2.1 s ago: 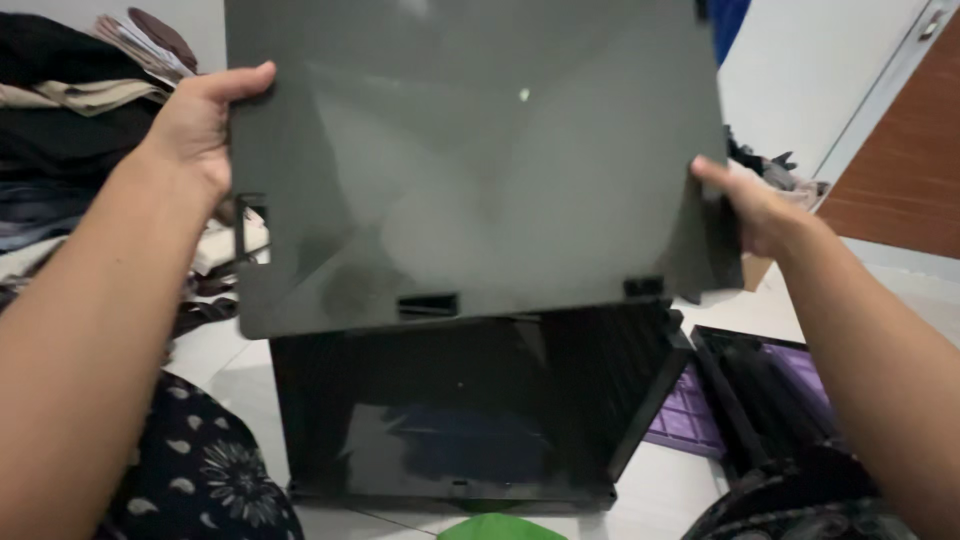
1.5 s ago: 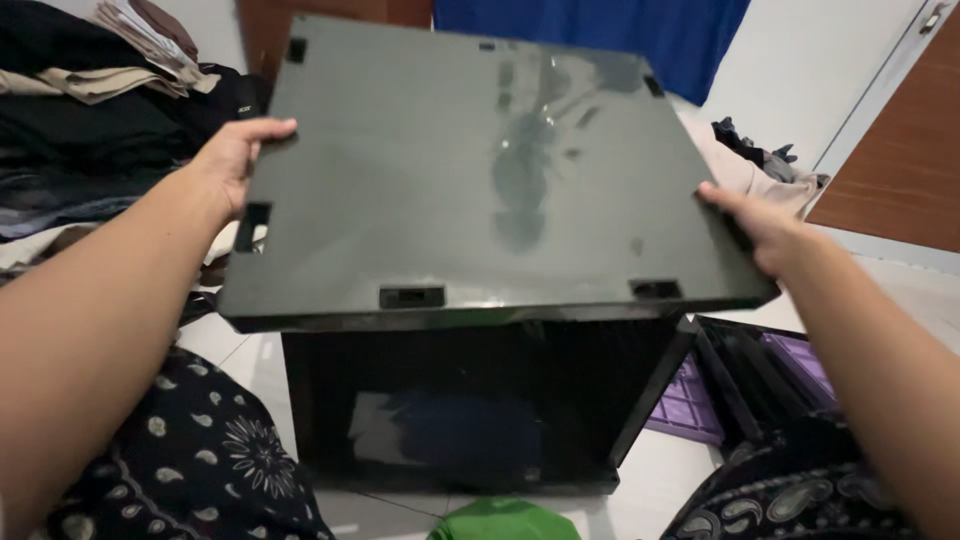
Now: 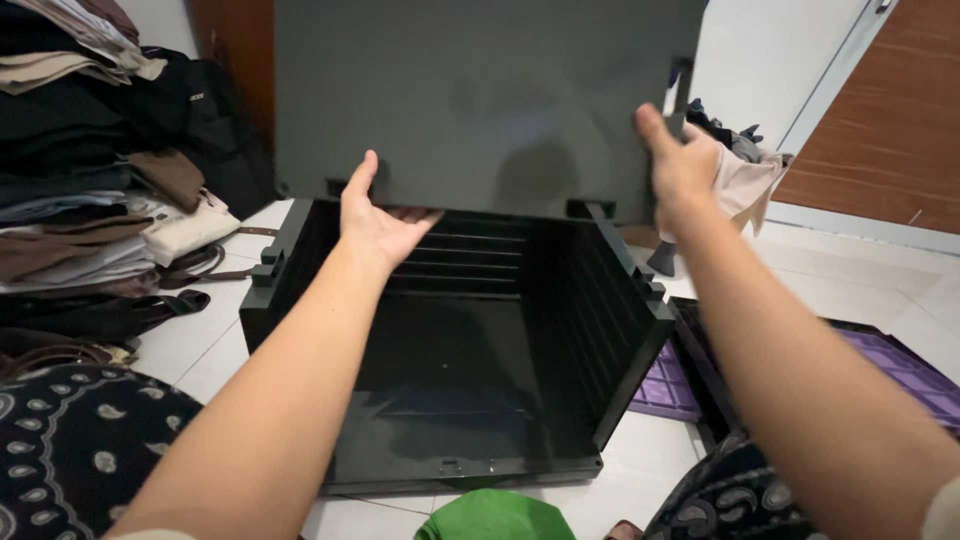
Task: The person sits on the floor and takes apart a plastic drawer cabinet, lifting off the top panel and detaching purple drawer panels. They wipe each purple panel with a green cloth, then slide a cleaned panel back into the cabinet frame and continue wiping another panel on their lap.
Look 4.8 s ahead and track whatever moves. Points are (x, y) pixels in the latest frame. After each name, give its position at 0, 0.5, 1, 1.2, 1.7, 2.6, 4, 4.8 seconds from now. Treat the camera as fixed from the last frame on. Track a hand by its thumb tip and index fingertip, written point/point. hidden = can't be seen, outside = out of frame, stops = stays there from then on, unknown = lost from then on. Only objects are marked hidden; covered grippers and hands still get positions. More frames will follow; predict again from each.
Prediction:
dark glossy plastic top panel: (480, 67) (522, 69) (474, 68) (468, 58) (610, 48) (461, 190) (485, 204) (502, 209)
left hand: (368, 152)/(401, 172) (355, 104)/(369, 145) (359, 87)/(409, 81) (376, 84)/(419, 85) (441, 1)/(435, 21) (350, 242)/(349, 232) (368, 321)/(289, 277) (426, 367)/(358, 304)

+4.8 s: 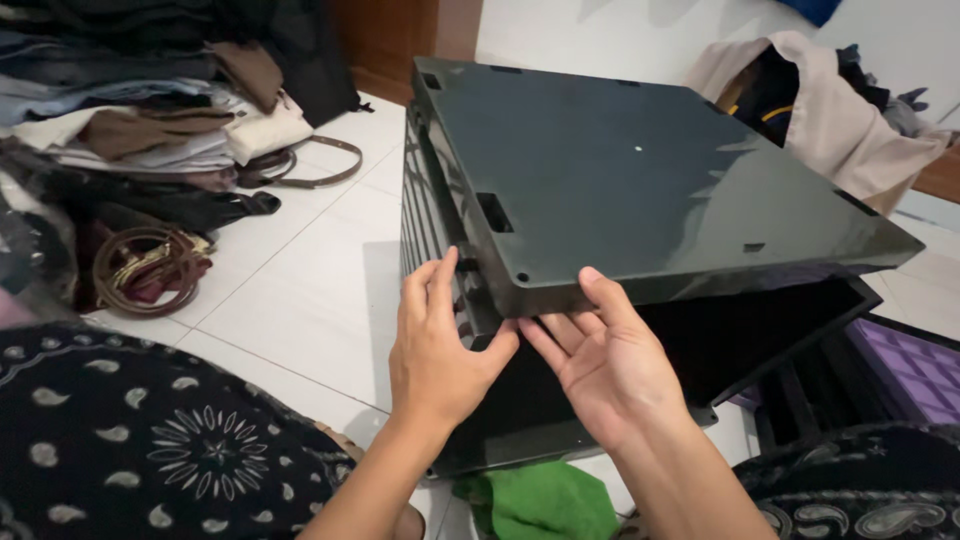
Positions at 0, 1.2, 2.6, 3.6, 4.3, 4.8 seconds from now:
dark glossy plastic top panel: (638, 162) (633, 169) (570, 147) (577, 163) (564, 144) (579, 146)
left hand: (512, 327)/(448, 248) (500, 334)/(432, 242) (669, 219)/(640, 246) (650, 256)/(631, 270) (750, 330)/(764, 261) (758, 339)/(774, 269)
right hand: (591, 270)/(564, 273) (565, 312)/(555, 319) (705, 326)/(726, 322) (715, 331)/(730, 323) (718, 307)/(741, 294) (716, 313)/(733, 291)

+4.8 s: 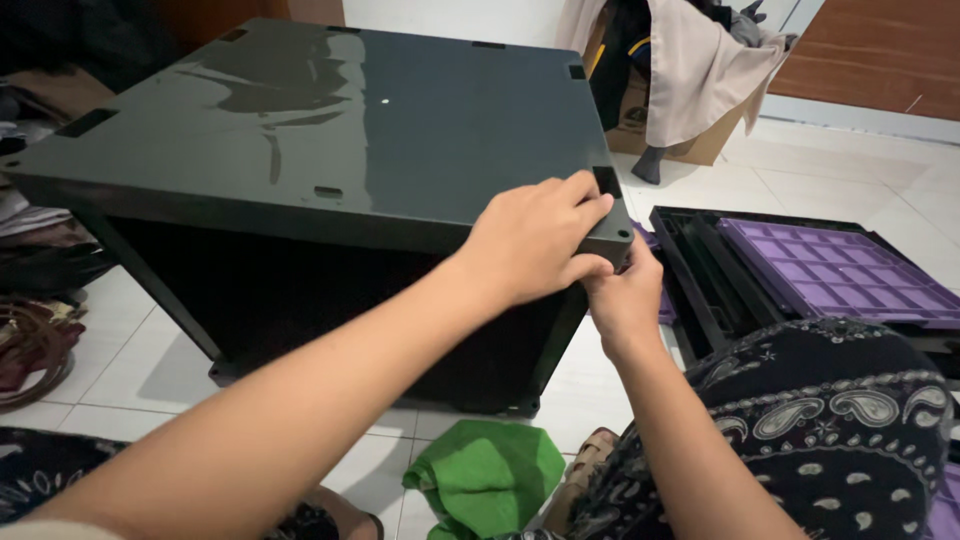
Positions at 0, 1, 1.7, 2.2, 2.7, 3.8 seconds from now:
dark glossy plastic top panel: (378, 117) (372, 126) (310, 131) (312, 119) (310, 119) (312, 129)
black ribbed plastic cabinet frame: (353, 300) (353, 300) (340, 349) (385, 365) (373, 370) (358, 351)
left hand: (602, 274)/(603, 202) (600, 280)/(595, 214) (494, 215)/(471, 195) (544, 177)/(540, 120) (528, 182)/(532, 155) (310, 355)/(207, 310)
right hand: (575, 256)/(587, 229) (568, 262)/(587, 231) (422, 328)/(468, 278) (405, 358)/(468, 272) (431, 338)/(471, 265) (548, 80)/(549, 93)

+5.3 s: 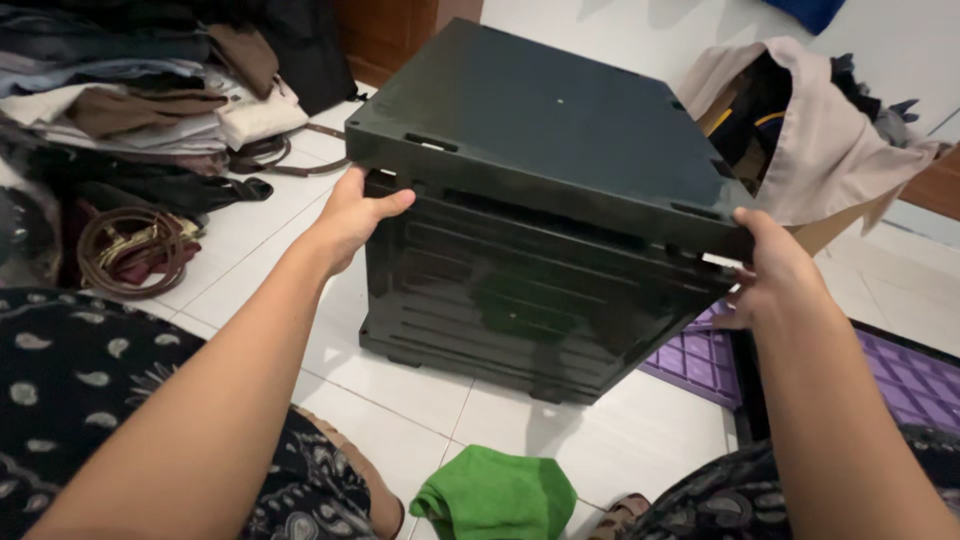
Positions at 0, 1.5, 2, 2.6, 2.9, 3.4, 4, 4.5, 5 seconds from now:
dark glossy plastic top panel: (558, 117) (559, 121) (553, 117) (557, 116) (558, 125) (528, 135) (522, 133) stops
black ribbed plastic cabinet frame: (518, 293) (512, 300) (512, 300) (512, 300) (490, 292) (458, 310) stops
left hand: (411, 197)/(399, 167) (404, 181)/(403, 166) (387, 180)/(380, 169) (422, 200)/(365, 157) (637, 257)/(641, 225) (604, 291)/(583, 222) (600, 307)/(592, 229) (587, 309)/(604, 249) (571, 286)/(589, 252)
right hand: (735, 209)/(724, 227) (479, 209)/(463, 156) (484, 209)/(463, 162) (703, 236)/(725, 213) (713, 250)/(710, 236) (600, 313)/(609, 282) (625, 280)/(600, 264) (598, 251)/(602, 235) (581, 248)/(586, 225)

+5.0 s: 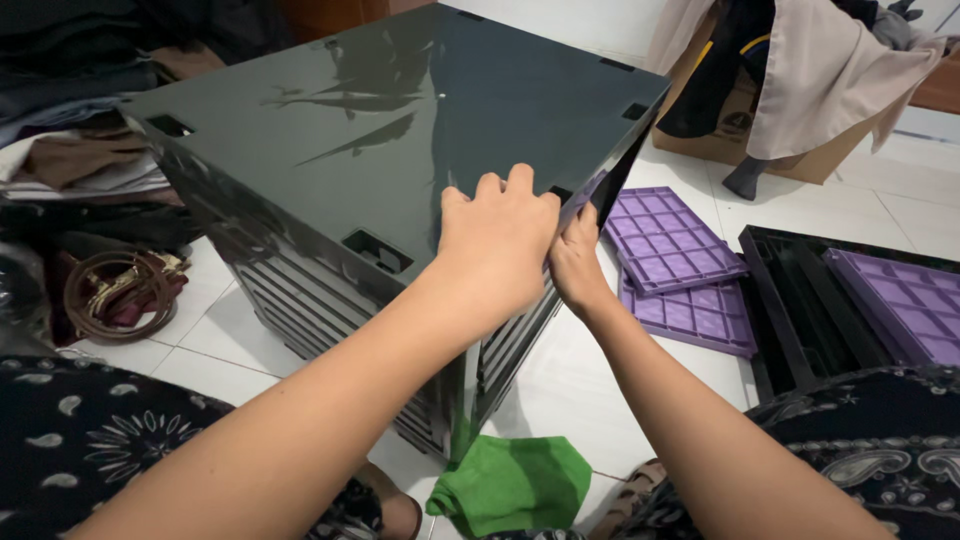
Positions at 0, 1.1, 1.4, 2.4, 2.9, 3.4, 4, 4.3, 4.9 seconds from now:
dark glossy plastic top panel: (435, 114) (446, 103) (443, 109) (436, 113) (414, 110) (399, 110) (416, 99) (417, 74) (438, 78)
black ribbed plastic cabinet frame: (387, 312) (387, 312) (387, 312) (387, 312) (387, 312) (296, 310) (405, 313) (417, 262) (421, 267)
left hand: (520, 268)/(535, 229) (519, 248)/(538, 190) (523, 251)/(541, 200) (492, 328)/(463, 250) (487, 345)/(454, 279) (473, 337)/(358, 274) (434, 309)/(289, 247) (296, 185)/(219, 128) (571, 193)/(575, 151)
right hand: (540, 222)/(544, 196) (570, 222)/(582, 194) (574, 217)/(583, 190) (572, 220)/(568, 186) (559, 234)/(549, 200) (583, 209)/(573, 150) (620, 152)/(622, 104) (612, 133)/(577, 121) (667, 205)/(668, 190)

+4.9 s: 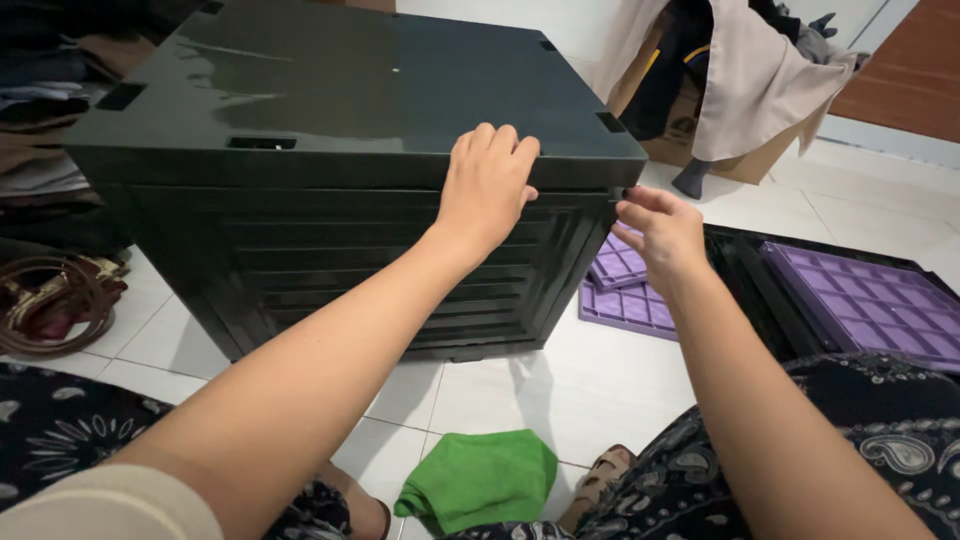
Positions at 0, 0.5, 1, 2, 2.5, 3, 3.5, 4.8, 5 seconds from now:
dark glossy plastic top panel: (393, 81) (394, 85) (398, 85) (331, 94) (338, 94) (383, 92) (395, 87) (356, 92) (346, 89)
black ribbed plastic cabinet frame: (382, 270) (382, 270) (382, 270) (317, 293) (320, 279) (320, 279) (343, 308) (344, 322) (343, 323)
left hand: (530, 195)/(531, 153) (523, 203)/(525, 163) (524, 208)/(526, 168) (484, 233)/(463, 185) (520, 302)/(550, 203) (524, 302)/(561, 205) (493, 308)/(530, 205) (411, 313)/(459, 192) (392, 304)/(413, 174)
right hand: (624, 205)/(624, 191) (587, 220)/(616, 187) (584, 215)/(633, 144) (550, 275)/(563, 221) (490, 313)/(522, 243) (494, 310)/(528, 247) (477, 316)/(519, 252) (425, 330)/(470, 261) (437, 328)/(478, 262)

